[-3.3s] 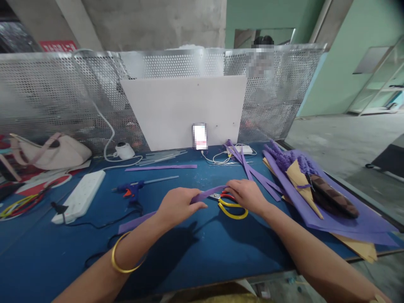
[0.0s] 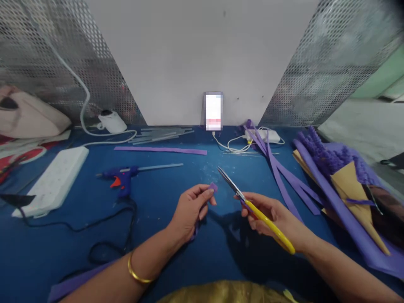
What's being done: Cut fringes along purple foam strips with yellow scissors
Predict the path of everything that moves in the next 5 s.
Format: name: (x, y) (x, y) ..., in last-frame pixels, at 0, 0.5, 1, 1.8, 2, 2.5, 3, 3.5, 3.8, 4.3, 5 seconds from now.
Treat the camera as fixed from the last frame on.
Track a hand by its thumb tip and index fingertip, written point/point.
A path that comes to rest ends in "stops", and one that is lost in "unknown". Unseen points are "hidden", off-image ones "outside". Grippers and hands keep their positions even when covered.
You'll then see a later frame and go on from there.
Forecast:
yellow-handled scissors: (251, 206) (253, 218) (248, 221) stops
long purple foam strip: (196, 227) (198, 231) (200, 235) (202, 234) (203, 234) (203, 235) (203, 235) (203, 233) stops
left hand: (217, 190)/(214, 194) (218, 192)/(216, 194) (219, 196)/(217, 198) (221, 197)/(220, 202) (222, 196)/(220, 203) (222, 198)/(219, 205) (222, 197)/(218, 204) (220, 196)/(218, 203) stops
right hand: (245, 226)/(234, 201) (243, 235)/(242, 208) (237, 240)/(239, 210) (238, 240)/(236, 212) (238, 238)/(236, 211) (240, 237)/(237, 210) (240, 233)/(238, 210) (241, 232)/(237, 211) (241, 235)/(237, 214) (241, 234)/(240, 225) (240, 237)/(238, 215)

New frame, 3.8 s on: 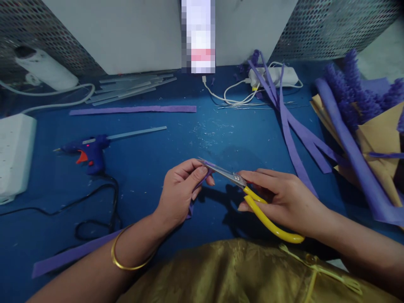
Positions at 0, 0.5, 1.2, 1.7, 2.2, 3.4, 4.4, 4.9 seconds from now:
long purple foam strip: (191, 209) (190, 205) (191, 207) (191, 208) (192, 205) (191, 201) stops
right hand: (237, 206)/(234, 182) (238, 205)/(236, 194) (237, 207)/(234, 183) (237, 208)/(236, 186) (237, 207)/(237, 185) (238, 208)/(237, 192) (237, 206)/(235, 183) (237, 206)/(235, 184)

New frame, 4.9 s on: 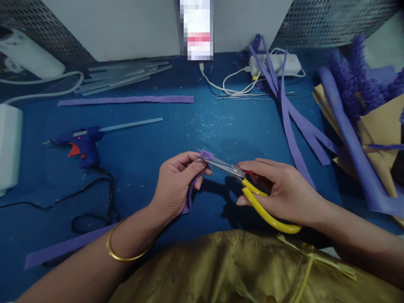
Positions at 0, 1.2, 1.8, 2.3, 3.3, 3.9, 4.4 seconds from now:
right hand: (235, 198)/(233, 176) (236, 199)/(236, 181) (236, 199)/(235, 178) (237, 199)/(236, 181) (237, 198)/(238, 186) (236, 198)/(235, 178) (237, 198)/(236, 175)

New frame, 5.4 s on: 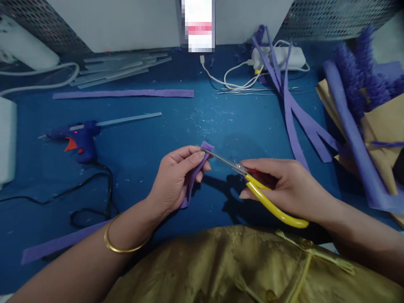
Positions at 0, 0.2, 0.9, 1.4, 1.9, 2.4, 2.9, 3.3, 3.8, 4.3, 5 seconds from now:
yellow-handled scissors: (251, 180) (250, 179) (250, 180) (250, 180) (249, 180) (244, 177) (243, 170) (236, 159) (246, 165) stops
long purple foam strip: (191, 182) (191, 181) (191, 182) (191, 181) (190, 181) (187, 183) (190, 176) (181, 170) (184, 173) stops
left hand: (208, 154)/(207, 158) (210, 154)/(208, 158) (209, 156)/(207, 157) (211, 156)/(205, 158) (207, 152)/(203, 158) (206, 149)/(203, 159) (207, 145)/(205, 152) (200, 139)/(197, 144) (206, 143)/(204, 149) stops
right hand: (237, 193)/(237, 181) (239, 192)/(238, 178) (237, 194)/(236, 176) (237, 192)/(236, 175) (237, 192)/(234, 172) (233, 188)/(231, 170) (231, 180)/(235, 171) (225, 171)/(231, 163) (234, 177)/(230, 161) (235, 180)/(230, 157) (232, 182)/(229, 162)

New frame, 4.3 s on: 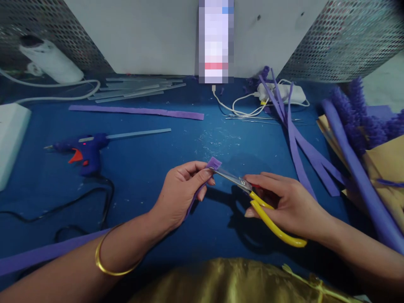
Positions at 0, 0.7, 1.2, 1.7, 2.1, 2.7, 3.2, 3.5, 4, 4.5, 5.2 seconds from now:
left hand: (216, 168)/(215, 174) (217, 170)/(215, 175) (217, 169)/(214, 177) (215, 170)/(212, 180) (215, 170)/(215, 179) stops
right hand: (243, 210)/(238, 184) (241, 213)/(238, 189) (242, 212)/(238, 190) (243, 214)/(238, 194) (243, 215)/(238, 193) (247, 217)/(240, 199) (245, 212)/(240, 191) stops

